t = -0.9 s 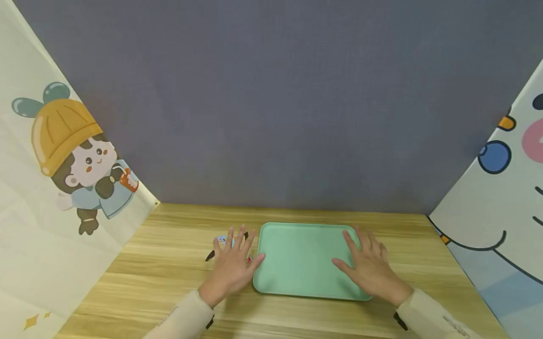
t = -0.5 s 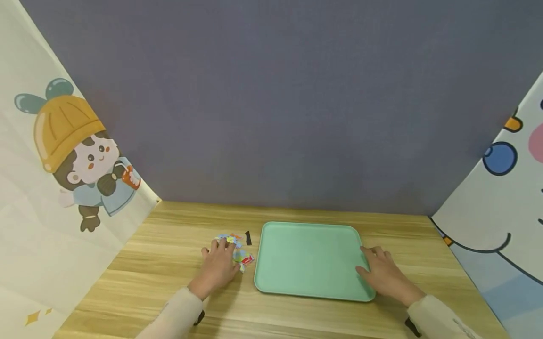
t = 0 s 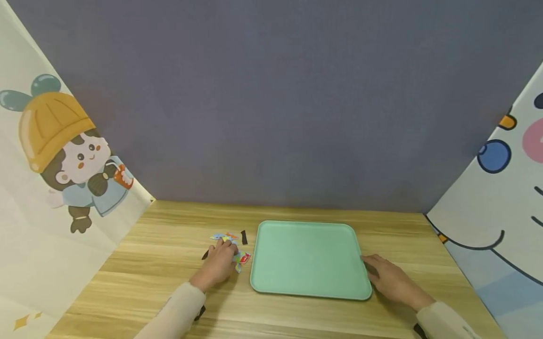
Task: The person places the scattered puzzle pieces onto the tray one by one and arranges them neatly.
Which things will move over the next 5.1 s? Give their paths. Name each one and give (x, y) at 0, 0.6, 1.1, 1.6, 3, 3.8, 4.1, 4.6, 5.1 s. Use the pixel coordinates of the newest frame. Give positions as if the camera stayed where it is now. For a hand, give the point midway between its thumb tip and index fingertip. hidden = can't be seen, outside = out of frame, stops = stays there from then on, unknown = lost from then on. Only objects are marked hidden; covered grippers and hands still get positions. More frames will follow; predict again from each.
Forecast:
red, yellow and blue puzzle piece: (243, 258) (247, 252) (271, 239) stops
light blue puzzle piece with pale yellow tip: (238, 266) (238, 266) (238, 266) (238, 266) (238, 266) (240, 262) (236, 257) (266, 256) (271, 257)
left hand: (238, 263) (247, 257) (272, 245) (274, 243) (234, 263) (237, 267) (232, 264) (260, 263) (264, 267)
right hand: (366, 269) (368, 269) (369, 278) stops

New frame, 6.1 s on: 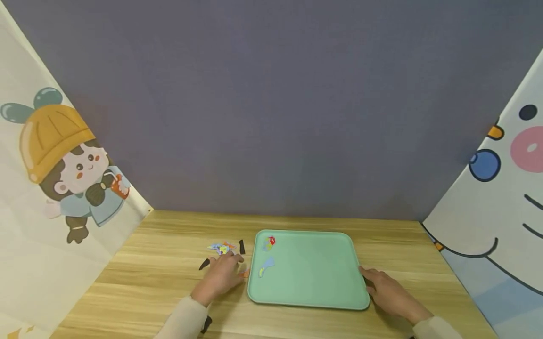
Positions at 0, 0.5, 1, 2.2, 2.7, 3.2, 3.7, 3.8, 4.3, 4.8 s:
small orange puzzle piece: (246, 274) (253, 264) (259, 254) hidden (288, 242) stops
left hand: (245, 275) (246, 277) (257, 259) (289, 245) (287, 240) (250, 235) (224, 249) stops

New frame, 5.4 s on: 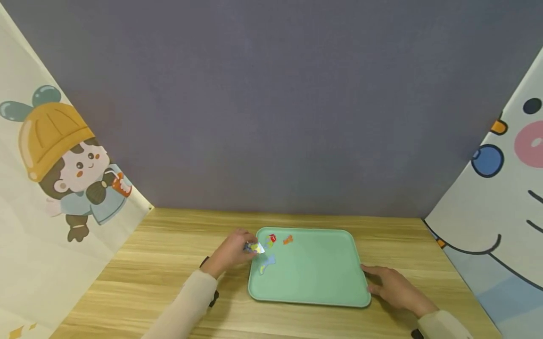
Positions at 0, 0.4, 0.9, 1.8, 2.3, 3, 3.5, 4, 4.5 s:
large blue and yellow puzzle piece: (255, 248) (283, 256) (295, 259) (291, 264) stops
left hand: (259, 252) (286, 260) (297, 264) (261, 244) (232, 247) (229, 250) (233, 254) stops

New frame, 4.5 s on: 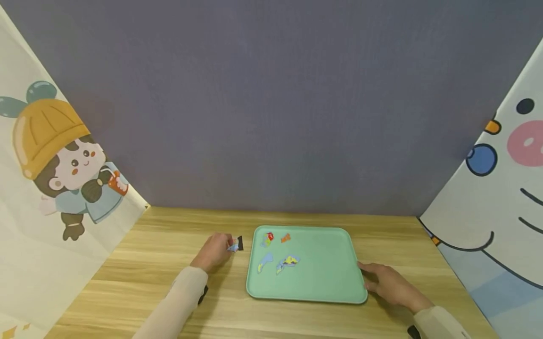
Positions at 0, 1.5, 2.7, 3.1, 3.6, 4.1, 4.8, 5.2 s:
small blue patterned puzzle piece: (233, 248) (302, 236) (305, 240) stops
long orange patterned puzzle piece: (229, 242) (229, 242) (229, 242) (229, 242) hidden hidden (234, 238) (241, 237)
left hand: (233, 253) (302, 241) (297, 237) (278, 234) (247, 234) (237, 240) (233, 243) (245, 242)

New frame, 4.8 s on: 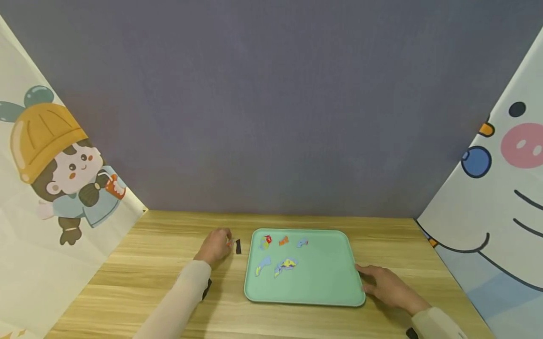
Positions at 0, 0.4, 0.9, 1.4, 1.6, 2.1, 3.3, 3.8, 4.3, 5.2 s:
long orange patterned puzzle piece: (232, 241) (239, 240) (264, 243) (298, 256) (306, 261) hidden (309, 270) stops
pointed blue puzzle piece with black back: (203, 263) (203, 263) (203, 263) (203, 263) (203, 263) (203, 263) (203, 263) (203, 263) (208, 262) (218, 256)
left hand: (231, 246) (243, 244) (269, 247) (302, 261) (309, 267) (313, 271) (247, 260) (204, 266) (206, 270) (217, 256)

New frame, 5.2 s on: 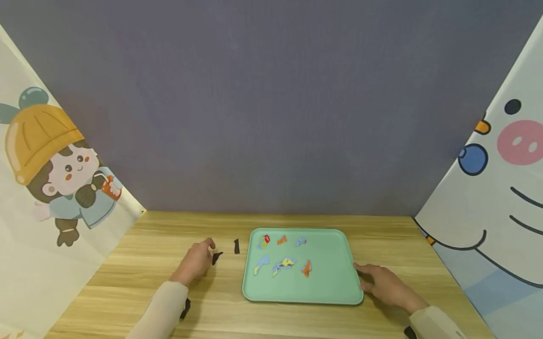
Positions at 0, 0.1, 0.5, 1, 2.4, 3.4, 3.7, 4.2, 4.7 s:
pointed blue puzzle piece with black back: (216, 256) (217, 255) (222, 254) (226, 249) (264, 236) (318, 245) stops
left hand: (215, 256) (218, 257) (218, 254) (224, 253) (265, 242) (317, 249) (321, 245) (308, 244) (260, 234)

